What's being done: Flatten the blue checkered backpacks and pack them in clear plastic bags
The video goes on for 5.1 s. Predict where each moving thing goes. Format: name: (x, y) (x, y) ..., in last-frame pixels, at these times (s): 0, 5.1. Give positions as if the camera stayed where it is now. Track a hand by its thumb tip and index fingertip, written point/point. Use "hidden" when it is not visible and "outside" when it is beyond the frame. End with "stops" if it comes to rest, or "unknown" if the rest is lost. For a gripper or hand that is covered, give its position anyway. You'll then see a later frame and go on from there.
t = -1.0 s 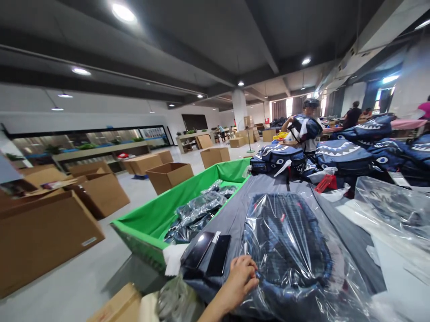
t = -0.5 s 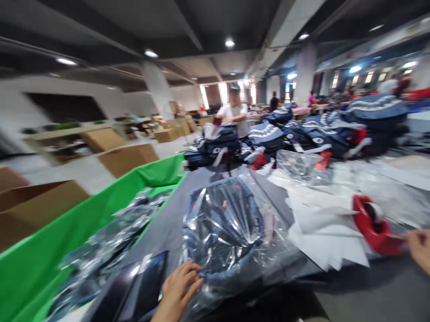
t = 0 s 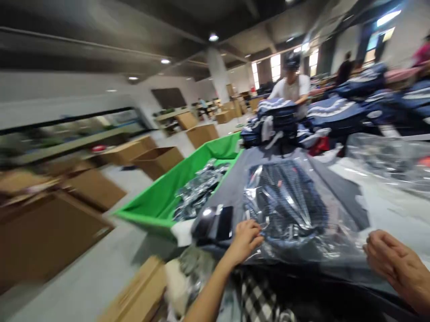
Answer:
blue checkered backpack in clear plastic bag: (286, 206) (203, 170)
right hand: (364, 236)/(371, 251) (240, 198)/(245, 202)

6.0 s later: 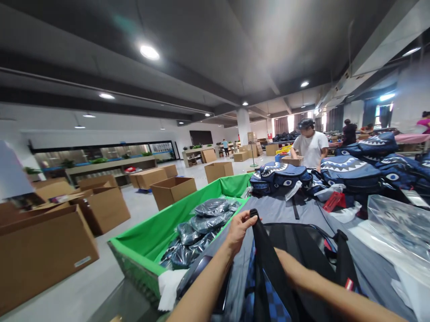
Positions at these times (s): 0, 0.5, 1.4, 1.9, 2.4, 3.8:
blue checkered backpack: (296, 277) (308, 278) (304, 268) (295, 247) (295, 266) (304, 286)
left hand: (259, 217)/(259, 215) (279, 232)/(278, 221) unknown
right hand: (264, 266)/(264, 267) (330, 253)/(332, 254) (315, 216)/(317, 217) (291, 225)/(297, 217) (296, 235)/(296, 224) (304, 227)/(296, 220)

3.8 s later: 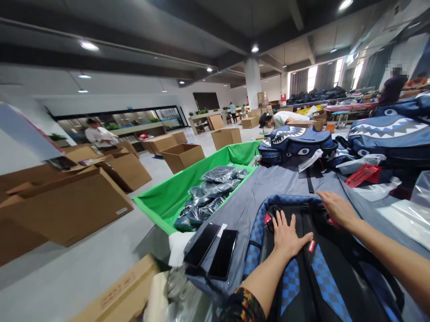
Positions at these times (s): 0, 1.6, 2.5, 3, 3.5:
blue checkered backpack: (312, 264) (313, 281) (292, 246) (300, 256) (309, 268)
left hand: (313, 232)/(292, 213) (309, 227)/(303, 230) (302, 307)/(313, 315) unknown

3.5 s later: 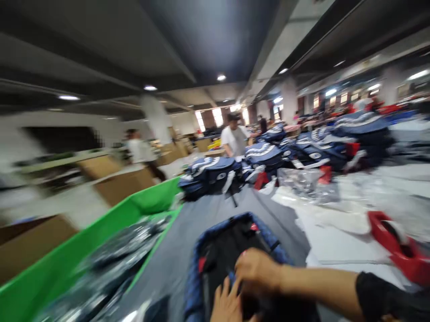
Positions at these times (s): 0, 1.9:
blue checkered backpack: (235, 268) (239, 285)
left hand: (258, 313)/(252, 280) (239, 238)/(237, 251)
right hand: (241, 271)/(237, 257) (249, 228)/(259, 232)

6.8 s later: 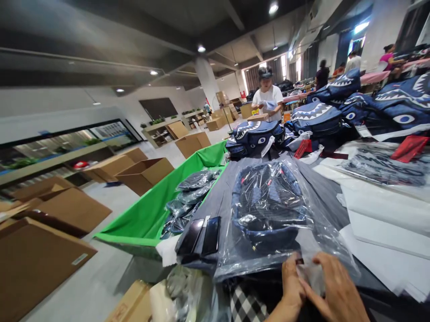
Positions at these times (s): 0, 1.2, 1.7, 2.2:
clear plastic bag: (275, 219) (277, 229) (275, 226) (276, 229)
barcode hang tag in translucent sleeve: (310, 267) (320, 289) (331, 283) (328, 302)
left hand: (305, 261)/(309, 261) (310, 263)/(306, 268) (315, 280)/(313, 286) (322, 291)/(329, 299)
right hand: (302, 278)/(309, 263) (345, 282)/(334, 283) (338, 293)/(334, 284) unknown

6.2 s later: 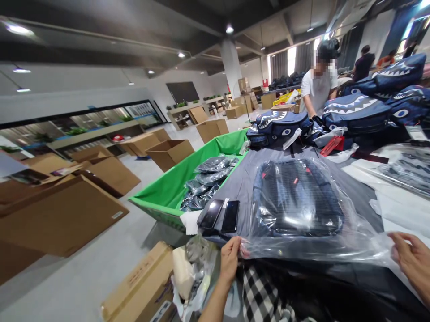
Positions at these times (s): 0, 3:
left hand: (239, 238)/(247, 245) (294, 230)/(280, 235)

